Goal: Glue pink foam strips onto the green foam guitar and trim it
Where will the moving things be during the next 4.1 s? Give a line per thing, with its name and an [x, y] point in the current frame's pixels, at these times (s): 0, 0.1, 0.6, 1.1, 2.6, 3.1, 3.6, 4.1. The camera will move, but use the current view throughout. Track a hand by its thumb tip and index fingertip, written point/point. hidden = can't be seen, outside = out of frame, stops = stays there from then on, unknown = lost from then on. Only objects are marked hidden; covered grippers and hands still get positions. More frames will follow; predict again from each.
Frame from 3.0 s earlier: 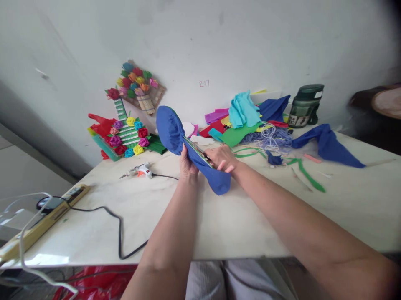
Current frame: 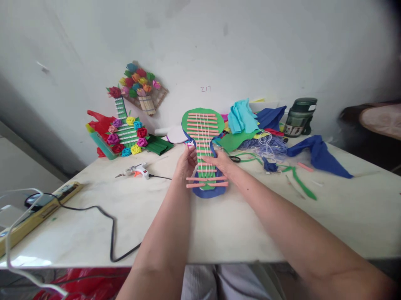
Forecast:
green and blue foam guitar with pink strips: [204, 151] [203, 151] [201, 153] [207, 156] stops

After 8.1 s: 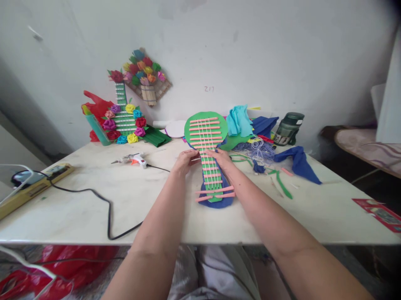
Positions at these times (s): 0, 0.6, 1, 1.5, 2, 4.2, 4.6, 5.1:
green and blue foam guitar with pink strips: [208, 156] [208, 155] [207, 155] [208, 154] [209, 153] [193, 137] stops
black-handled scissors: [230, 159] [230, 159] [230, 159] [230, 159] [230, 159] [230, 159] [230, 159] [215, 160]
left hand: [200, 151]/[197, 153] [198, 150]/[197, 150] [198, 148]/[197, 149] [199, 148]/[198, 147] [198, 147]/[197, 148] [166, 137]/[176, 140] [169, 140]/[179, 139] [173, 140]/[183, 142]

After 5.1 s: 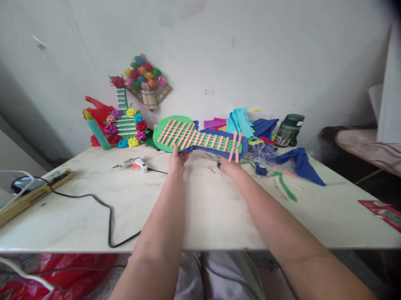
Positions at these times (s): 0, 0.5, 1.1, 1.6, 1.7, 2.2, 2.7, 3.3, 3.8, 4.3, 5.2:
green and blue foam guitar with pink strips: [196, 138] [191, 135] [191, 134] [187, 134] [187, 135] [190, 137] [195, 141] [194, 140] [194, 148] stops
black-handled scissors: [216, 163] [217, 162] [219, 161] [203, 158] [202, 158] [202, 159] [202, 161] [203, 161] [202, 165] stops
left hand: [174, 143]/[184, 145] [175, 142]/[183, 144] [175, 140]/[182, 143] [178, 141]/[182, 142] [179, 141]/[183, 143] [181, 141]/[186, 145] [182, 144]/[187, 147] [187, 144]/[189, 146] [189, 148]/[192, 151] [193, 153]/[193, 154] [184, 150]/[193, 153]
right hand: [220, 163]/[217, 154] [225, 165]/[222, 162] [216, 170]/[218, 168] [198, 157]/[201, 164] [197, 157]/[199, 164] [197, 156]/[198, 163] [195, 156]/[198, 165] [194, 156]/[199, 165] [195, 156]/[199, 167] [196, 156]/[199, 167] [192, 161]/[199, 168]

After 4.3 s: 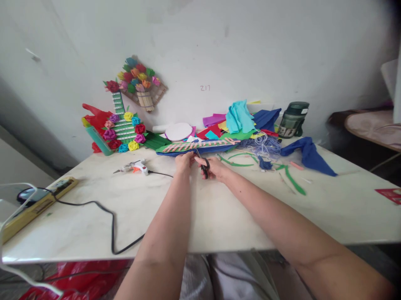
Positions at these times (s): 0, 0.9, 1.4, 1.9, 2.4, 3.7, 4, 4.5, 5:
green and blue foam guitar with pink strips: [194, 148] [193, 148] [197, 138] [197, 135] [197, 132] [198, 132] [199, 131] [201, 131] [198, 133]
black-handled scissors: [202, 163] [203, 165] [203, 160] [205, 157] stops
left hand: [193, 152]/[192, 153] [183, 150]/[193, 151] [190, 147]/[197, 146] unknown

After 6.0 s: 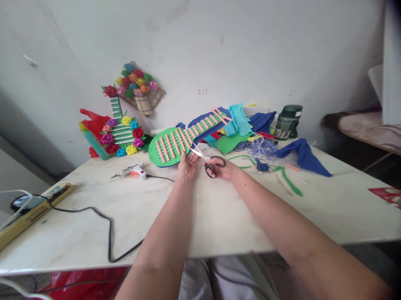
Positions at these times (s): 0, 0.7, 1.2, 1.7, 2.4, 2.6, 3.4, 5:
green and blue foam guitar with pink strips: [189, 136] [198, 135] [204, 135] [198, 136] [192, 135] [194, 135] [194, 133] [200, 138]
black-handled scissors: [207, 161] [218, 149] [214, 147] [211, 150] [201, 160] [201, 160] [200, 158] [205, 156]
left hand: [183, 151]/[192, 147] [191, 148]/[198, 146] [195, 148]/[202, 148] [190, 148]/[196, 145] [183, 150]/[191, 144] [185, 149]/[192, 145] [191, 149]/[199, 143] [198, 149]/[213, 153]
right hand: [208, 162]/[204, 166] [213, 148]/[215, 147] [213, 152]/[212, 146] [207, 154]/[210, 153] [194, 163]/[200, 165] [194, 163]/[200, 166] [195, 160]/[198, 162] [204, 160]/[205, 161]

